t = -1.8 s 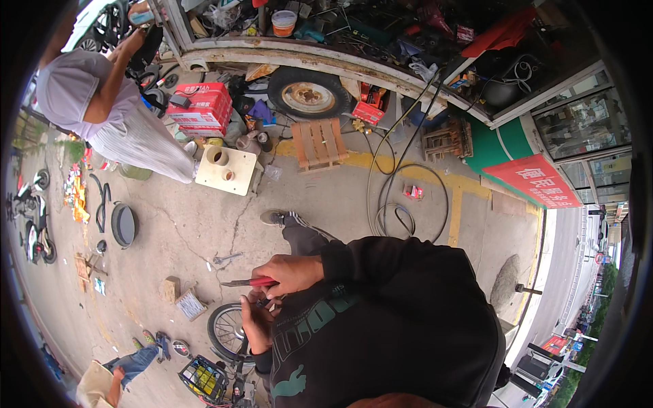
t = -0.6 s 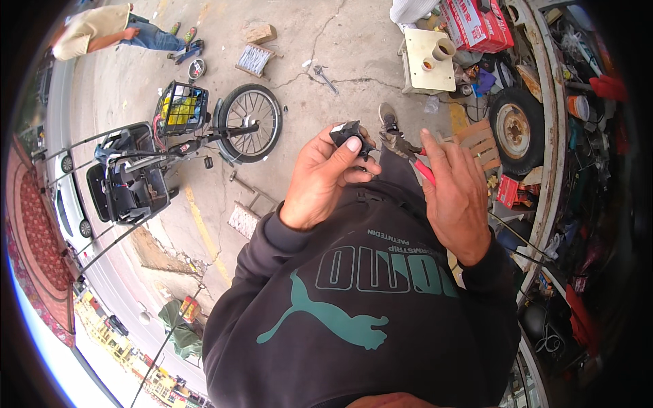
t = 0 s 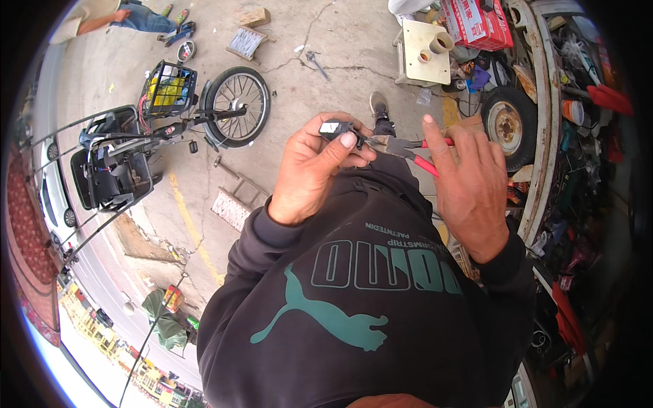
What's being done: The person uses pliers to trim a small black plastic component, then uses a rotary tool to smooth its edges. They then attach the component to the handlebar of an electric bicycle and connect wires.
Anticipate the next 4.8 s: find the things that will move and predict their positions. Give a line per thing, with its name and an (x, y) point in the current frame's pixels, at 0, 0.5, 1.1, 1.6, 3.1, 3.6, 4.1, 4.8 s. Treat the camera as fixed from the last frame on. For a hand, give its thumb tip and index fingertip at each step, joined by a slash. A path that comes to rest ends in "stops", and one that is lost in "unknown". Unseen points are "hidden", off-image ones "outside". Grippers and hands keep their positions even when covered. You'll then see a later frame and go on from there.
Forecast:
red-handled pliers: (402, 148) (397, 144) (391, 140) (391, 140) (430, 144) (450, 185) (530, 196) hidden
small black plastic component: (341, 133) (336, 131) (330, 128) (330, 129) (321, 139) (418, 162) hidden hidden
left hand: (349, 134)/(354, 124) (344, 132)/(350, 119) (339, 128)/(344, 117) (339, 129)/(343, 119) (331, 140)/(334, 133) (423, 168)/(425, 162) (502, 218)/(486, 223) (510, 232)/(497, 238)
right hand: (445, 163)/(432, 120) (443, 158)/(427, 115) (435, 154)/(418, 112) (435, 155)/(419, 110) (421, 154)/(422, 162) (456, 179)/(444, 188) (531, 189)/(526, 192) (558, 248)/(571, 246)

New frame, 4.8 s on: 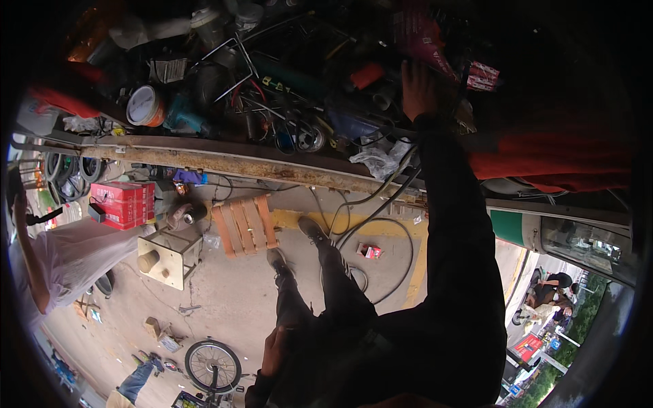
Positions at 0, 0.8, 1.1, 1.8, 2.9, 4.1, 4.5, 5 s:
small black plastic component: hidden hidden (306, 348) hidden (264, 285) (268, 280) (289, 261) (283, 239)
red rotary tool: hidden (490, 80) (601, 267) (330, 305) (253, 260) (246, 248) stops
black power adapter with cord: hidden hidden (541, 198) (320, 294) (272, 258) (258, 261) stops
left hand: (282, 327)/(296, 329) (314, 328)/(320, 325) (321, 346)/(316, 346) (267, 318)/(270, 304) (269, 284)/(270, 283) (269, 282)/(268, 282) (288, 258)/(283, 258) (287, 233)/(288, 230)
right hand: (406, 91)/(405, 62) (475, 87)/(507, 65) (551, 184)/(567, 168) (330, 291)/(326, 276) (270, 259)/(265, 254) (294, 242)/(293, 239) (313, 227)/(313, 225) (301, 198)/(303, 190)

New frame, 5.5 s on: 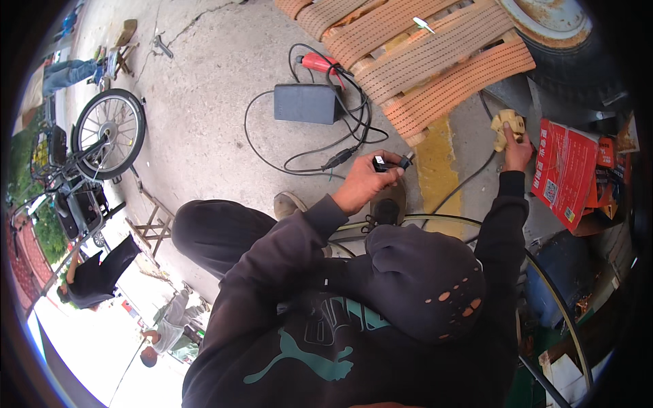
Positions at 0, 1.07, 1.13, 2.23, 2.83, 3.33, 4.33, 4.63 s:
small black plastic component: (381, 163) (377, 182) (375, 183) (266, 164) (258, 164) (268, 164) (240, 101) (217, 101)
red rotary tool: (319, 63) (319, 63) (319, 63) (319, 63) (323, 65) (334, 51) hidden (92, 217)
yellow extension socket: (507, 128) (430, 180) (427, 180) hidden hidden hidden (355, 190) (355, 190)
left hand: (401, 172)/(400, 164) (390, 189)/(398, 179) (389, 187)/(395, 178) (284, 169)/(266, 165) (273, 167)/(259, 162) (280, 176)/(268, 167) (244, 97)/(253, 96) (210, 97)/(225, 87)
right hand: (505, 126)/(511, 126) (430, 196)/(433, 157) (426, 193)/(428, 157) (347, 109)/(348, 107) (344, 79)/(349, 81) (335, 63)/(341, 52) unknown

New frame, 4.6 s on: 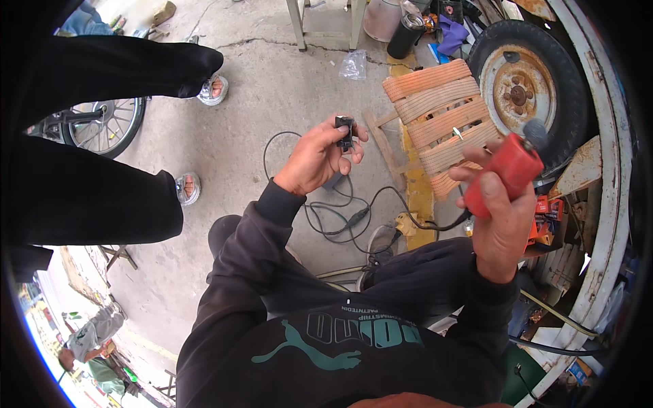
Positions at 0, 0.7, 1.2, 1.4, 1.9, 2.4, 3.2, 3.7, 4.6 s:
small black plastic component: (344, 132) (338, 134) (345, 150) (334, 158) (341, 153) (339, 151) (338, 152) stops
red rotary tool: (503, 175) (388, 187) (406, 179) (385, 184) (374, 178) (369, 171) (368, 169) (367, 168) (363, 172)
left hand: (342, 125)/(354, 125) (336, 131)/(333, 121) (333, 151)/(332, 142) (323, 163)/(323, 152) (331, 164)/(331, 152) (330, 163)/(330, 150) (332, 156)/(329, 148) (333, 158)/(331, 148) (331, 161)/(330, 150)
right hand: (501, 164)/(491, 140) (414, 161)/(377, 169) (418, 174)/(397, 156) (371, 195)/(388, 159) (357, 190)/(382, 152) (352, 184)/(377, 148) unknown

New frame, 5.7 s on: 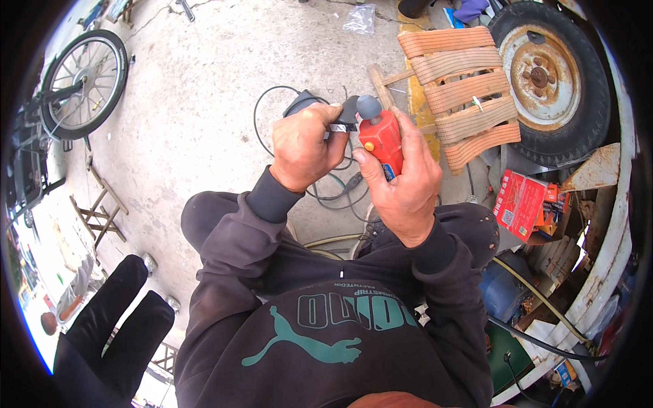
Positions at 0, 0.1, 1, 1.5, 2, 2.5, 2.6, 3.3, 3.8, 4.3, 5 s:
red rotary tool: (381, 142) (385, 140) (391, 134) (381, 140) (391, 135) (392, 134) (392, 133) (395, 133) (414, 129) (402, 143) (400, 152)
left hand: (340, 119)/(338, 108) (340, 120)/(337, 109) (339, 120)/(335, 109) (339, 122)/(337, 110) (337, 114)/(328, 108) (343, 107)/(331, 106) (343, 109)/(332, 107) (347, 112)/(336, 106) (341, 116)/(336, 106) (337, 124)/(344, 112) (338, 123)/(347, 114)
right hand: (358, 153)/(397, 108) (360, 151)/(401, 107) (361, 149)/(400, 103) (361, 148)/(402, 104) (366, 145)/(405, 104) (370, 143)/(403, 106) (368, 143)/(403, 105) (370, 144)/(407, 103) (389, 134)/(423, 103) (375, 156)/(411, 112) (380, 163)/(416, 116)

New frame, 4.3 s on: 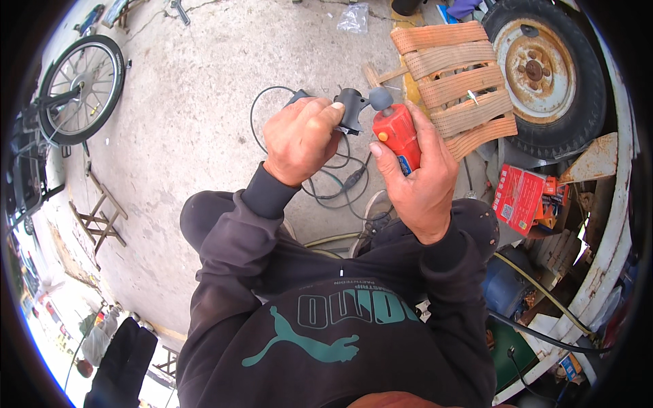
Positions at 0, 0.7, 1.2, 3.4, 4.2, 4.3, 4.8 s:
small black plastic component: (349, 110) (349, 114) (351, 114) (351, 114) (361, 130) (367, 136) (346, 120)
red rotary tool: (396, 137) (394, 146) (392, 142) (410, 135) (421, 137) (419, 136) (427, 122)
left hand: (331, 121)/(337, 108) (332, 120)/(339, 110) (333, 125)/(339, 110) (334, 123)/(341, 112) (345, 134)/(353, 128) (349, 136)/(358, 133) (319, 128)/(325, 120)
right hand: (369, 151)/(403, 106) (374, 158)/(409, 109) (369, 155)/(406, 106) (386, 148)/(422, 103) (396, 135)/(402, 117) (391, 138)/(400, 120) (385, 128)/(417, 106)

